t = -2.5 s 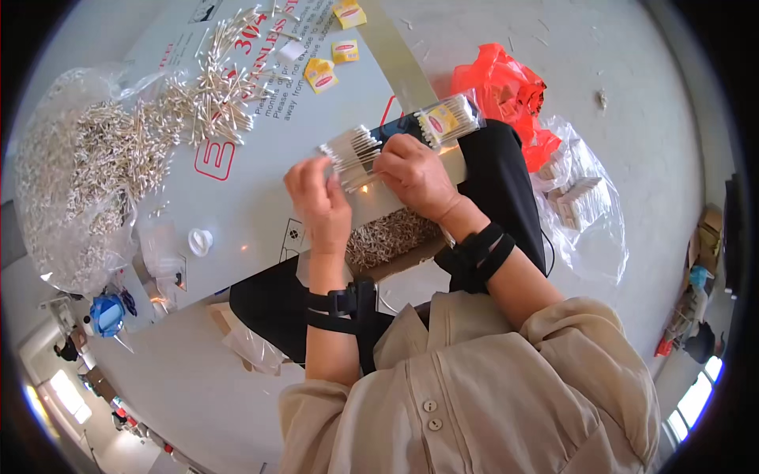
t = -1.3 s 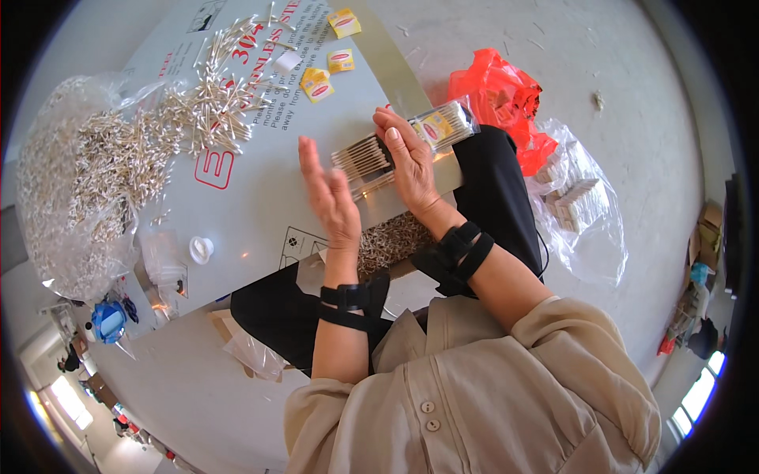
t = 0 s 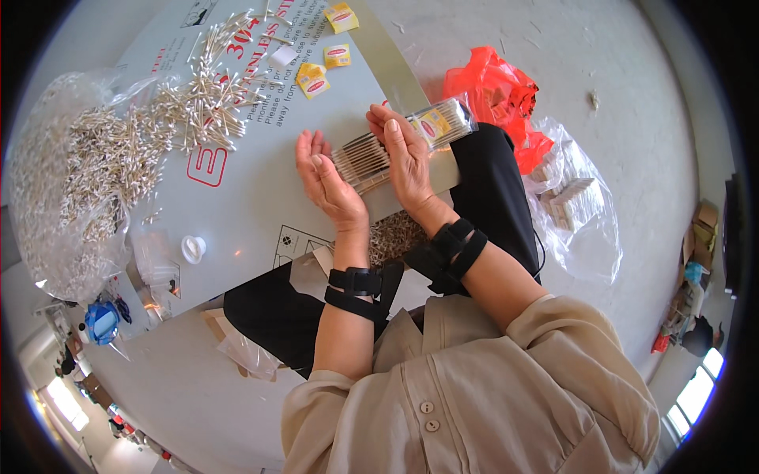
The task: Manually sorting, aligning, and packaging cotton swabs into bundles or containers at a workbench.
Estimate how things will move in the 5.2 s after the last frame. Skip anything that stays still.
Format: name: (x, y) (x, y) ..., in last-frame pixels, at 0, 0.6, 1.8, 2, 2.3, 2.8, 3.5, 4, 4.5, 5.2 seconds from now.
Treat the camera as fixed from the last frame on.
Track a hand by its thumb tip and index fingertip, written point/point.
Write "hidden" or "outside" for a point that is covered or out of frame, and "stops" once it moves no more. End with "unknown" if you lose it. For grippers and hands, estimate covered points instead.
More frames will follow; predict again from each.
bunch of wooden cotton swabs: (361, 160) (368, 159) (370, 153) stops
left hand: (314, 154)/(303, 131) (367, 173)/(344, 134) unknown
right hand: (389, 120)/(372, 108) (408, 157)/(409, 147) (391, 172)/(375, 134) (389, 167)/(375, 131) (389, 161)/(381, 136) (393, 146)/(394, 145) (386, 140)/(392, 140) (415, 218)/(424, 217) (422, 203)/(420, 178) (394, 159)/(378, 128)

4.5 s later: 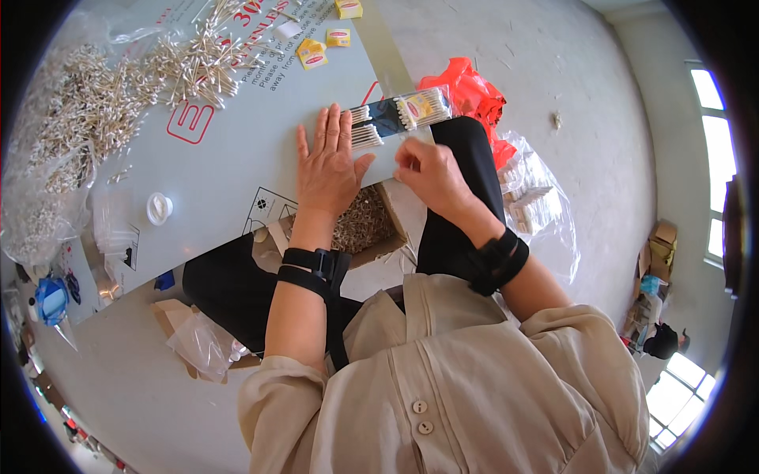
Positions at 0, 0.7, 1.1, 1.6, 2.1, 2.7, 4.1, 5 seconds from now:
bunch of wooden cotton swabs: (357, 129) (356, 128) (368, 125) (377, 122) (381, 125) (385, 120) hidden hidden
left hand: (369, 153)/(346, 112) (366, 157)/(345, 114) (382, 151)/(361, 107) (387, 150)/(366, 104) (395, 149)/(378, 104) (374, 106)/(354, 82) (293, 148)/(289, 143) (286, 118)/(286, 117)
right hand: (398, 182)/(398, 159) (375, 140)/(364, 109) (391, 134)/(383, 104) (408, 111)/(409, 83) unknown

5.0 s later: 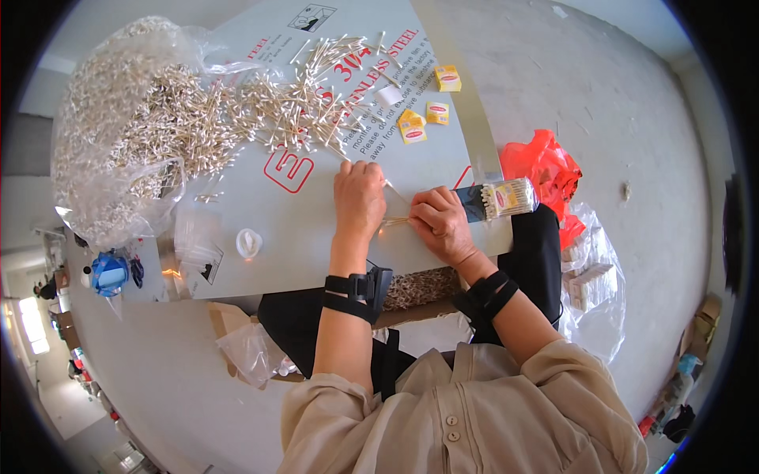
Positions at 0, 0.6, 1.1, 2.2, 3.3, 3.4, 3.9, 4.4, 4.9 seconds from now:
bunch of wooden cotton swabs: (401, 218) (400, 212) (402, 212) (405, 204) (412, 201) (415, 199) (400, 203) stops
left hand: (379, 181)/(380, 181) (345, 150)/(326, 155) (342, 177)/(335, 179) (388, 197)/(384, 182) (404, 182)/(401, 176) (405, 187)/(403, 180) (365, 210)/(365, 203) (341, 216)/(343, 210) (380, 197)/(382, 178)
right hand: (418, 221)/(417, 215) (421, 220)/(423, 216) (423, 221)/(426, 216) (417, 220)/(421, 203) (427, 207)/(430, 197) (429, 204)/(431, 192) (421, 185)/(421, 181) (421, 180)/(424, 182) (420, 194)/(421, 197)

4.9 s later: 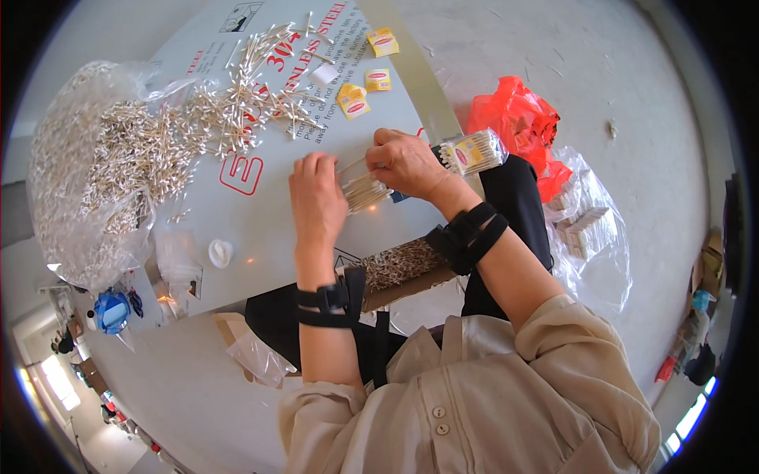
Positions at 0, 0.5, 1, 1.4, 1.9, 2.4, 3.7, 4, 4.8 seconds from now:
bunch of wooden cotton swabs: (363, 186) (366, 173) (372, 167) (375, 178) (385, 179) (398, 180) (401, 176) (393, 178) (391, 179)
left hand: (338, 180)/(336, 160) (387, 198)/(351, 153) (395, 183)/(344, 147) (372, 178)/(329, 151) (350, 175)/(341, 148) (400, 203)/(372, 160) (412, 203)/(376, 159) (332, 180)/(320, 154) (390, 207)/(355, 170)
right hand: (378, 169)/(380, 171) (385, 144)/(382, 136) (392, 144)/(383, 135) (402, 149)/(390, 134) (405, 144)/(391, 129) (434, 155)/(418, 140) (439, 184)/(430, 175) (427, 147)/(415, 129) (424, 203)/(421, 206)

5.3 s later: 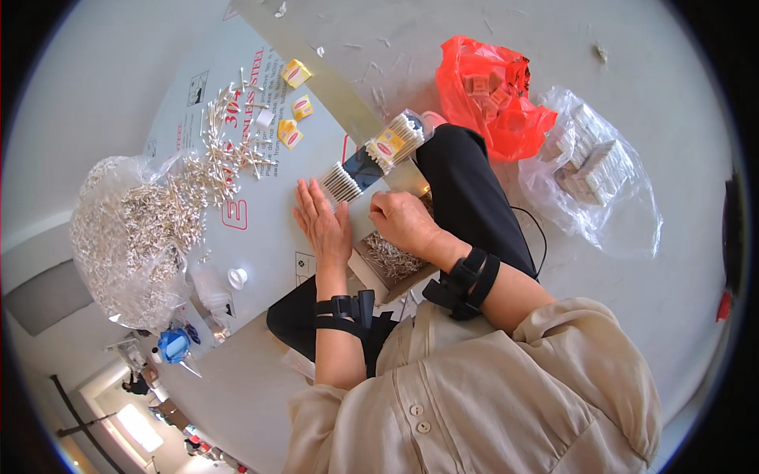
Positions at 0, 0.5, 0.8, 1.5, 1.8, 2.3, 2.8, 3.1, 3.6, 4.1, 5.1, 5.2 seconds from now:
bunch of wooden cotton swabs: (339, 184) (338, 192) (337, 200) (339, 193) (344, 184) (350, 172) (343, 181) stops
left hand: (348, 201)/(310, 180) (358, 207)/(319, 182) (356, 213)/(314, 189) (357, 208)/(318, 183) (355, 198)/(323, 174) (361, 183)/(330, 162) (349, 195)/(309, 180) (342, 197)/(316, 190) (347, 192)/(312, 183) (364, 190)/(328, 170) (355, 192)/(310, 184) (356, 192)/(311, 184)
right hand: (375, 214)/(378, 215) (393, 254)/(394, 257) (392, 260)/(394, 258) (393, 252)/(394, 250) (389, 229)/(397, 230) (385, 201)/(392, 200) (364, 167)/(362, 160) (368, 172)/(362, 161) (363, 172)/(355, 157) (368, 165)/(361, 156) (372, 177)/(359, 160) (373, 180)/(360, 162)

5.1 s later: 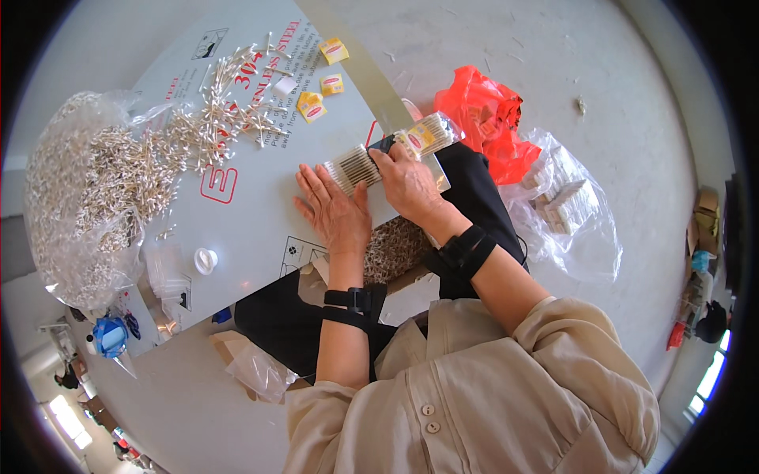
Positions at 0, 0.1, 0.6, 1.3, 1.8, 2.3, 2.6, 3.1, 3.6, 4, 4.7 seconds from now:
left hand: (360, 185)/(315, 166) (360, 185)/(315, 167) (376, 199)/(342, 161) (377, 198)/(343, 160) unknown
right hand: (384, 171)/(374, 152) (385, 174)/(375, 154) (398, 176)/(390, 164) (392, 182)/(382, 175) (389, 176)/(379, 168) (388, 174)/(377, 169) (386, 174)/(378, 171) (385, 171)/(375, 161) (380, 168)/(373, 157) (376, 161)/(367, 145) (350, 132)/(354, 131)

